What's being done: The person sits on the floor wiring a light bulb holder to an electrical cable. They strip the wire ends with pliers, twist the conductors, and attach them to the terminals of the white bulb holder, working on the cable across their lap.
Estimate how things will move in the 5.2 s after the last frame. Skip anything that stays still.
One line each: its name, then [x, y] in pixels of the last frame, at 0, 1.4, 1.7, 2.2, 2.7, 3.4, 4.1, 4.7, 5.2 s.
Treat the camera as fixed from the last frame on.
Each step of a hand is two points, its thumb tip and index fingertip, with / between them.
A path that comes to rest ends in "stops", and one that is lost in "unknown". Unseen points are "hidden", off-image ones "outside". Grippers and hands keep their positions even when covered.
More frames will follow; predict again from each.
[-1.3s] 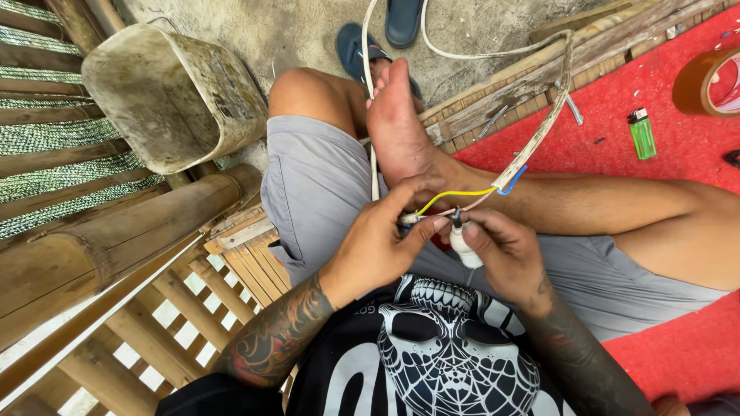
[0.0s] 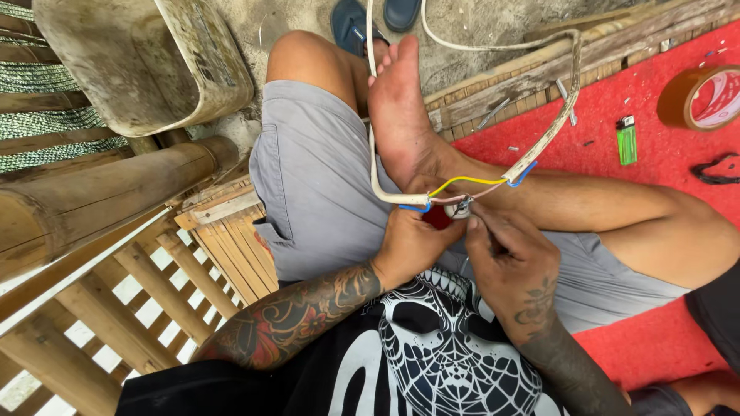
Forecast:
white bulb holder: [458, 209] [445, 220] [457, 221] [464, 210] [469, 230] [449, 219] [434, 235] [456, 192] [469, 173]
white electrical cable with colored wires: [509, 177] [495, 190] [507, 187] [515, 180] [514, 193] [508, 177] [488, 171] [521, 153] [529, 156]
left hand: [471, 222]/[465, 199] [439, 231]/[442, 209] [454, 231]/[460, 210] [463, 220]/[466, 199] [461, 220]/[465, 210] [432, 209]/[438, 197] [418, 186]/[427, 171] [417, 225]/[413, 216] [467, 166]/[473, 151]
right hand: [473, 222]/[475, 200] [463, 216]/[455, 212] [469, 219]/[462, 211] [476, 212]/[472, 201] [481, 221]/[487, 217] [463, 221]/[460, 208] [446, 220]/[447, 195] [444, 198]/[464, 167] [441, 176]/[469, 149]

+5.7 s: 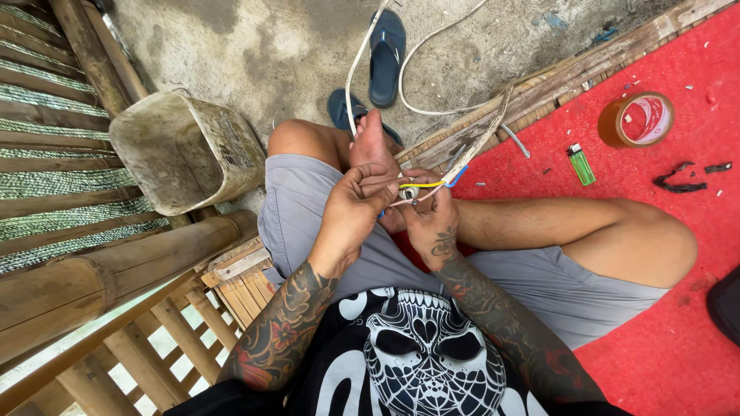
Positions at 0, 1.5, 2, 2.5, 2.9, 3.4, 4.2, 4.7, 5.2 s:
white bulb holder: [408, 194] [414, 160] [432, 185] [427, 187] [416, 169] [424, 193] [434, 212] [411, 230] [412, 232]
white electrical cable with colored wires: [449, 178] [443, 153] [480, 177] [489, 168] [459, 172] [458, 173] [460, 173] [453, 175] [450, 167]
left hand: [394, 188]/[386, 170] [386, 170]/[393, 164] [408, 207]/[416, 206] [409, 215]/[422, 216] [408, 186]/[416, 183] [416, 207]/[403, 159] [424, 206]/[423, 196] [419, 211]/[422, 199] [416, 209]/[418, 193]
right hand: [400, 201]/[415, 182] outside [454, 227]/[446, 203] [478, 205]/[470, 190] [457, 215]/[458, 185] [441, 210]/[451, 176] [442, 218]/[438, 199] [441, 202]/[435, 189] [426, 195]/[427, 184]

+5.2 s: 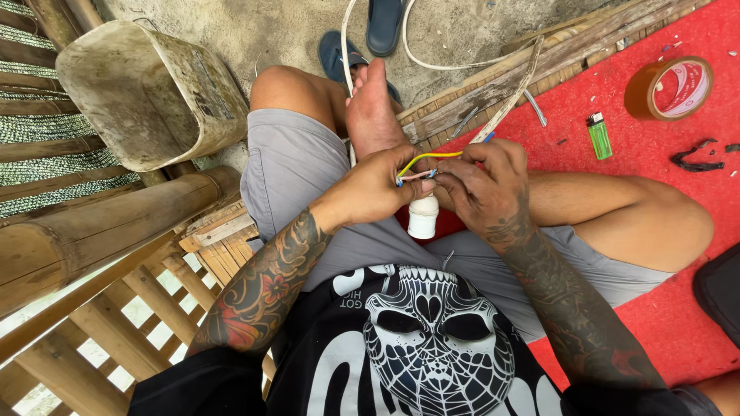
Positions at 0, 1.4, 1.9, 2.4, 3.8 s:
white bulb holder: [423, 216] [433, 188] [424, 177] [376, 145] [354, 141]
white electrical cable with colored wires: [475, 142] [475, 153] [473, 157] [441, 145] [419, 149]
left hand: [430, 189]/[432, 170] [431, 190]/[423, 175] [422, 186]/[424, 170] [397, 177]/[401, 146] [373, 178]/[376, 154]
right hand: [442, 174]/[446, 161] [478, 186]/[487, 177] [467, 182]/[471, 174] [427, 177]/[441, 164] [420, 195]/[419, 184]

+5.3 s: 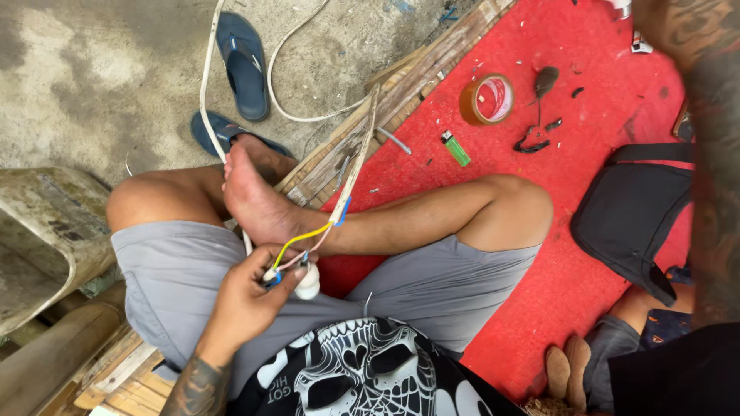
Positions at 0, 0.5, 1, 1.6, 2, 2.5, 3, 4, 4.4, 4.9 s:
white bulb holder: [308, 281] [339, 253] [354, 257] [352, 255] [329, 255] [317, 280] [320, 271] [325, 251] [329, 242] [326, 234]
white electrical cable with colored wires: [336, 217] [346, 216] [359, 205] [362, 202] [354, 198] [338, 209] [345, 202] [348, 189] [352, 185] [354, 182]
cream-handled cutting pliers: hidden hidden [528, 12] [471, 116] [438, 177] [399, 249] [394, 229] [380, 215] [376, 204] [382, 204]
roll of brown packing tape: [487, 99] [487, 99] [508, 87] [506, 61] hidden hidden hidden hidden hidden hidden
left hand: [303, 275]/[299, 262] [324, 262]/[320, 249] [338, 245]/[337, 235] [344, 248]/[338, 233] [332, 245]/[323, 238] [314, 254]/[308, 240] [304, 250]/[303, 237] [321, 230]/[308, 222] [320, 221]/[307, 217] [324, 219]/[300, 212]

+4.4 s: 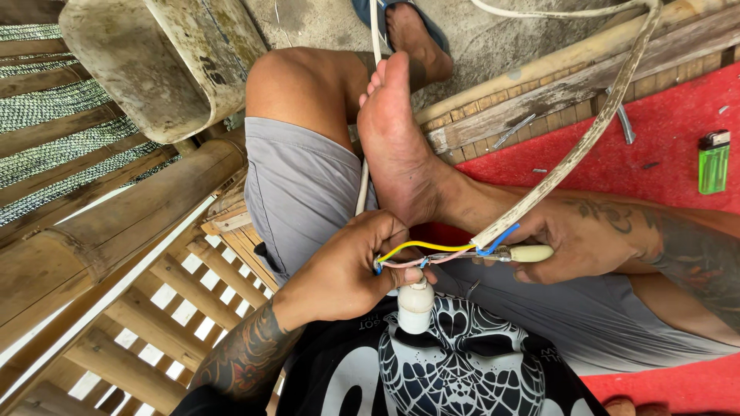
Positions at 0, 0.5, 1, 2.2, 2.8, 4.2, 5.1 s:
white bulb holder: [415, 305] [415, 299] [418, 289] [428, 269] [423, 209] [413, 324] [411, 302]
white electrical cable with colored wires: [480, 242] [485, 238] [486, 235] [498, 233] [496, 228] [476, 257] [476, 268]
cream-handled cutting pliers: [501, 254] [508, 253] [511, 258] [523, 270] [525, 255] [502, 302] [514, 295]
left hand: [417, 270]/[404, 257] [422, 271]/[398, 249] [427, 267]/[394, 244] [434, 266]/[403, 246] [432, 249]/[398, 253] [415, 287]/[379, 276] [413, 290]/[379, 288]
right hand: [519, 282]/[484, 266] [533, 279]/[513, 273] [541, 282]/[532, 278] [552, 295]/[528, 288] [562, 281]/[547, 288] [533, 346]/[532, 278] [552, 340]/[550, 330]

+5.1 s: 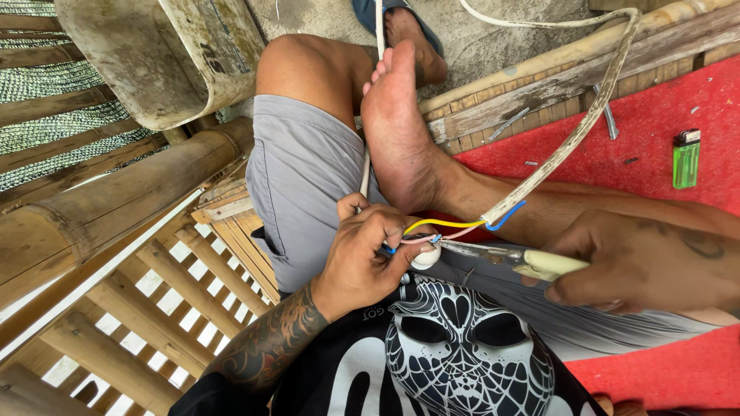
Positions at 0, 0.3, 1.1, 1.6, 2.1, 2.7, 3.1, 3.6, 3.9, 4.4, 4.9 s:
white bulb holder: [424, 254] [423, 263] [418, 279] [416, 278] [419, 282] [411, 281] [405, 288] [403, 295] [402, 301] stops
white electrical cable with colored wires: [489, 218] [489, 215] [482, 226] [479, 223] [480, 224] [475, 234] [468, 243] [464, 246] [462, 248] [464, 250] [467, 252]
cream-handled cutting pliers: [517, 259] [518, 256] [501, 266] [498, 265] [500, 272] [501, 309] [460, 298] [473, 293] [479, 287] [485, 297] [470, 316]
left hand: [425, 244]/[394, 239] [425, 246]/[389, 237] [418, 258]/[390, 245] [419, 255]/[386, 247] [421, 256]/[387, 249] [414, 259]/[375, 251] [410, 268]/[376, 258] [410, 273]/[380, 258] [409, 277]/[380, 263] [413, 277]/[380, 265] [410, 283]/[408, 243]
right hand: [554, 297]/[550, 291] [536, 288]/[516, 281] [522, 279]/[536, 232] [519, 286]/[531, 233] [528, 302]/[535, 242] [495, 343]/[517, 273] [452, 327]/[465, 269] [471, 325]/[467, 292] [486, 312]/[476, 309] [476, 330]/[474, 298] [452, 328]/[485, 302]

